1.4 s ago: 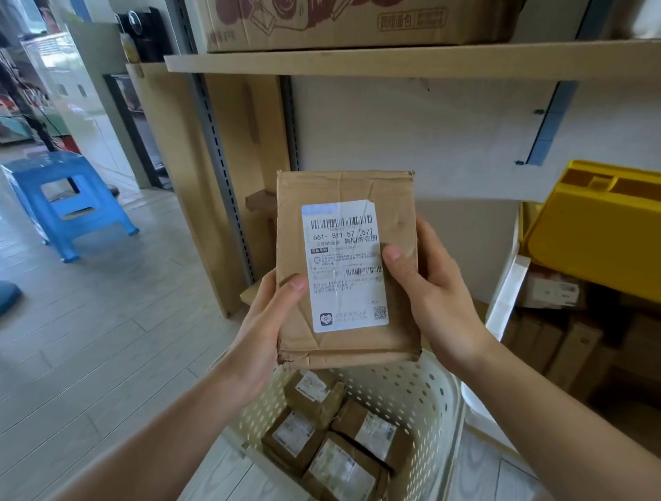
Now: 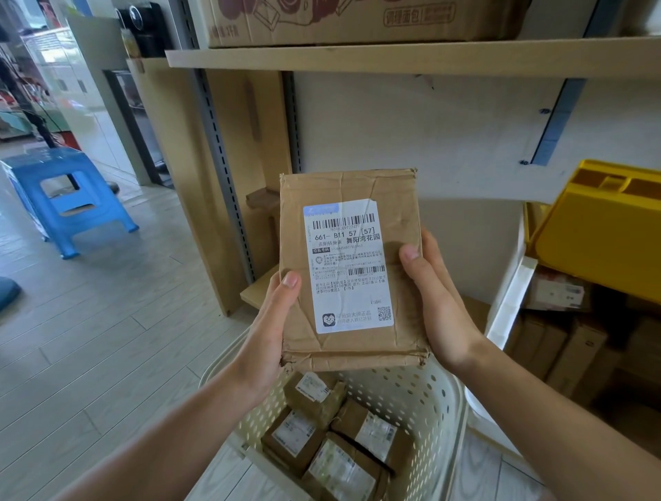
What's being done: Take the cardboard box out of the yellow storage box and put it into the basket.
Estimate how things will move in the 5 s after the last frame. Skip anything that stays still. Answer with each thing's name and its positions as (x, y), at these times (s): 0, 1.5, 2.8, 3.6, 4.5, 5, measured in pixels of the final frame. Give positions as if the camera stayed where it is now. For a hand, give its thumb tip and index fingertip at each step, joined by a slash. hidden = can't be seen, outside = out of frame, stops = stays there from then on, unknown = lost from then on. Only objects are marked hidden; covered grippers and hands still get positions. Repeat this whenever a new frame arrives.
large cardboard box with white and blue label: (352, 270) (349, 268) (340, 270) (327, 319) (357, 440) (364, 430)
left hand: (295, 277)/(315, 256) (291, 272)/(309, 254) (291, 274)/(310, 262) (287, 300)/(308, 310) (291, 375)/(291, 361) (282, 392)/(285, 383)
right hand: (402, 247)/(396, 218) (400, 248)/(393, 221) (389, 253)/(382, 229) (342, 307)/(364, 258) (340, 445)/(335, 371) (359, 441)/(341, 372)

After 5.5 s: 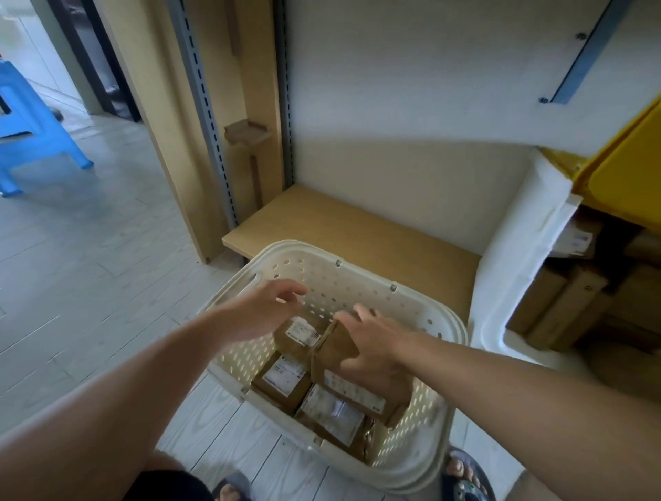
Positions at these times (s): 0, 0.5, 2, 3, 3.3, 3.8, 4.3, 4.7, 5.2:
large cardboard box with white and blue label: (362, 374) (375, 366) stops
crumpled taped cardboard box with yellowish label: (625, 372) (625, 372) (577, 368) (433, 264) (372, 237) (337, 225) (343, 221) (355, 217) (373, 223)
left hand: (302, 301)/(311, 290) (466, 225)/(466, 216) outside (432, 201)/(427, 205) (327, 176)/(360, 199) (291, 189)/(287, 181) (281, 189)/(274, 163) (318, 168)/(342, 187) (341, 171)/(373, 178)
right hand: (340, 362)/(334, 309) (476, 273)/(486, 221) outside (646, 257)/(591, 251) (525, 199)/(491, 201) (434, 164)/(401, 184) (441, 154)/(385, 177) (391, 193)/(381, 180) (424, 270)/(426, 247)

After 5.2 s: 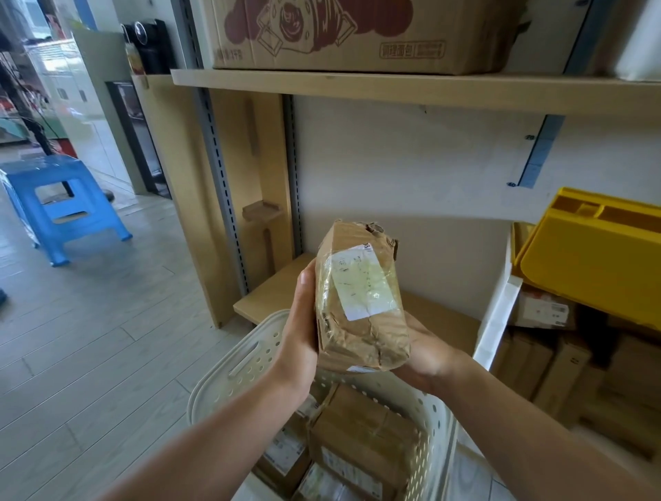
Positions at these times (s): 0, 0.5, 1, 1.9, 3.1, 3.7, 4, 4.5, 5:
crumpled taped cardboard box with yellowish label: (358, 296) (322, 286) (322, 270) (344, 282) (317, 327) (302, 432) (304, 457) (300, 454) (297, 450)
left hand: (309, 266)/(344, 265) (311, 261)/(318, 240) (227, 261)/(256, 245) (293, 301)/(274, 252) (272, 316)/(265, 290) (275, 388)/(273, 383) (278, 415)/(267, 416) (295, 396)/(268, 414) (284, 394)/(262, 401)
right hand: (370, 348)/(368, 329) (358, 277)/(351, 275) (379, 266)/(409, 226) (389, 276)/(405, 239) (354, 331)/(371, 302) (325, 435)/(349, 433) (319, 455)/(352, 465) (322, 457)/(327, 482) (320, 452)/(322, 485)

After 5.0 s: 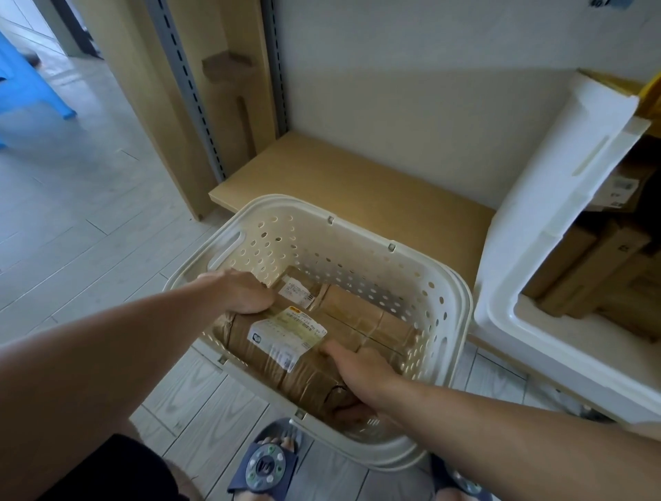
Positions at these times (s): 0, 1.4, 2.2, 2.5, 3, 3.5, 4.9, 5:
crumpled taped cardboard box with yellowish label: (291, 343) (320, 380) (316, 381) (322, 372) stops
small cardboard box with red-printed white tape: (618, 190) (618, 190) (618, 190) (618, 190) (618, 190) (618, 190) (651, 207) (647, 221)
left hand: (274, 288)/(250, 295) (292, 364)/(294, 355) (288, 352)/(287, 349) (299, 330)/(297, 330) (342, 231)/(360, 221) (583, 252)/(627, 221) (576, 231)/(639, 186) (584, 249)/outside
right hand: (316, 345)/(320, 373) (346, 377)/(354, 385) (351, 393)/(361, 392) (367, 374)/(356, 368) (392, 303)/(386, 229) (649, 293)/outside outside outside

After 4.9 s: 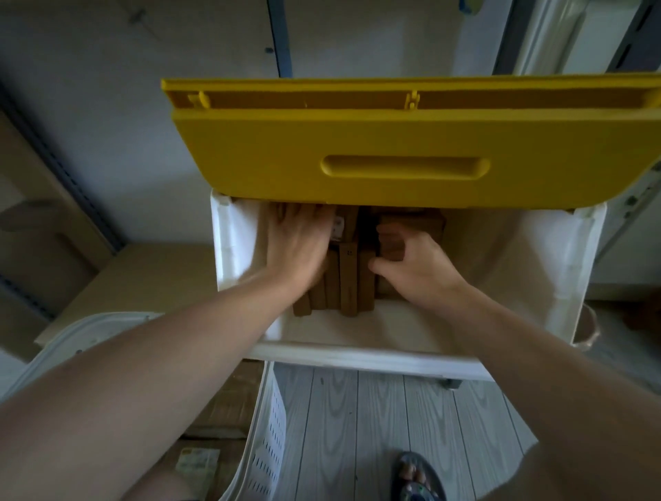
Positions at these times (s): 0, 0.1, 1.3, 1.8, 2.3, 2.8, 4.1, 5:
small cardboard box with red-printed white tape: (333, 225) (324, 237) (64, 289) outside outside outside outside (2, 281)
left hand: (301, 257)/(317, 216) (303, 269)/(324, 211) (13, 339)/outside outside outside outside outside outside
right hand: (368, 258)/(375, 224) (366, 258)/(377, 225) (147, 257)/(181, 282) (96, 238)/(105, 251) (103, 255)/(103, 249) (105, 243)/(77, 237) (1, 282)/(88, 241) (86, 250)/(95, 229)

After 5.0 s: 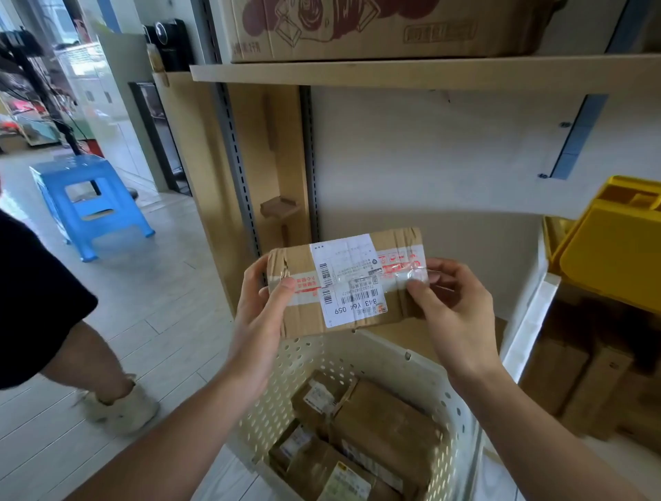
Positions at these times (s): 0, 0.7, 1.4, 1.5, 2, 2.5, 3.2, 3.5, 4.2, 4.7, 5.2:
small cardboard box with red-printed white tape: (348, 282) (346, 262) (328, 296) (326, 298) (328, 298) (322, 335) (327, 454) (344, 482) (356, 489) (361, 495) outside
left hand: (292, 279)/(285, 255) (335, 310)/(309, 272) (269, 289)/(267, 290) (268, 289)/(264, 290) (273, 291)/(269, 282) (273, 310)/(276, 301) (303, 424)/(294, 435) (311, 450)/(309, 459) (334, 477)/(322, 474) (337, 468)/(333, 458) (362, 352)/(377, 324)
right hand: (408, 279)/(419, 264) (379, 315)/(385, 251) (390, 283)/(400, 268) (390, 282)/(400, 267) (393, 281)/(400, 262) (379, 318)/(391, 303) (365, 471)/(386, 416) outside/(392, 438) (405, 481)/(385, 431) (406, 481)/(393, 455) (379, 404)/(377, 340)

